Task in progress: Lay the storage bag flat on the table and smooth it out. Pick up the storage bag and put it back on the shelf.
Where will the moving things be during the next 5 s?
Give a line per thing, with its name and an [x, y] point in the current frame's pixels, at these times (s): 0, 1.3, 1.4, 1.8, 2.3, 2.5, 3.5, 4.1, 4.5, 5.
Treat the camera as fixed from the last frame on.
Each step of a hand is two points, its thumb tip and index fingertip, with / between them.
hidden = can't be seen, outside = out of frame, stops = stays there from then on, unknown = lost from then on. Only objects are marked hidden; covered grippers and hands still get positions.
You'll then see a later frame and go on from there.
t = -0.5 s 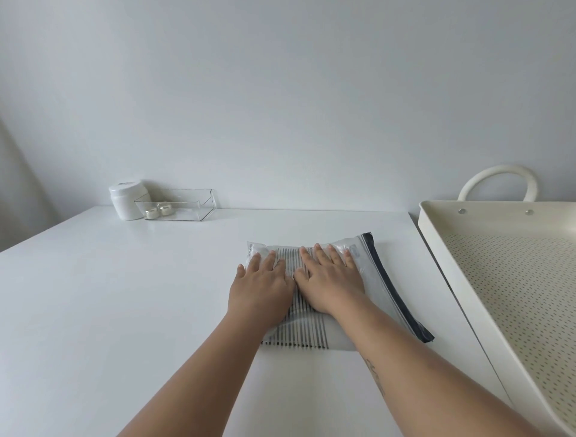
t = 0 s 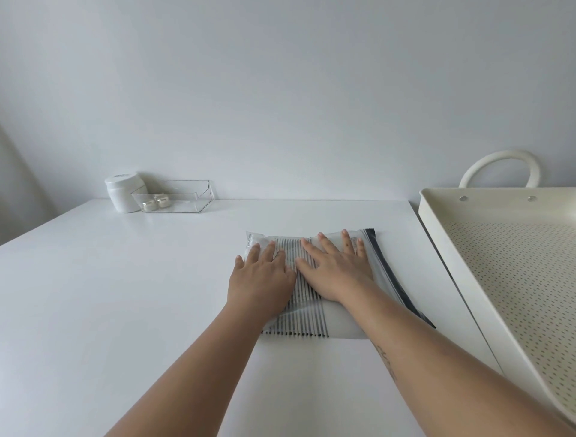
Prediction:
clear zip storage bag with black stripes: [322, 281] [324, 282] [325, 282] [320, 279] [322, 281] [320, 282] [323, 297] [334, 284] [337, 288] [343, 267]
left hand: [286, 264]/[282, 245] [291, 249]/[285, 234] [290, 254]/[287, 240] [289, 293]/[288, 271] [286, 279]/[281, 267] [273, 262]/[268, 238] [315, 269]/[309, 257] [327, 304]/[317, 279] [341, 347]/[347, 319] [318, 282]/[313, 288]
right hand: [299, 257]/[304, 235] [302, 244]/[306, 222] [302, 242]/[301, 217] [296, 293]/[303, 266] [335, 259]/[348, 244] [298, 245]/[291, 221] [364, 271]/[378, 266] [375, 327]/[372, 318] [366, 342]/[375, 340] [384, 279]/[390, 290]

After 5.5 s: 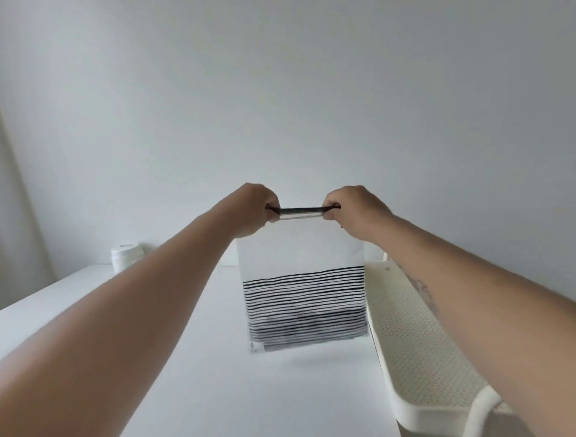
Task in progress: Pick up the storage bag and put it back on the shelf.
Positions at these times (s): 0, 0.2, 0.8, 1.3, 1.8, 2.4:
clear zip storage bag with black stripes: [303, 278] [323, 265] [423, 238] [431, 249] [444, 304] [433, 317]
left hand: [271, 215]/[275, 221] [297, 197]/[299, 202] [402, 184]/[402, 189] [421, 214]/[423, 219] [439, 321]/[437, 323] [444, 362]/[426, 347]
right hand: [327, 214]/[324, 219] [354, 200]/[350, 202] [453, 187]/[448, 189] [467, 220]/[463, 223] [487, 321]/[465, 318] [468, 365]/[454, 339]

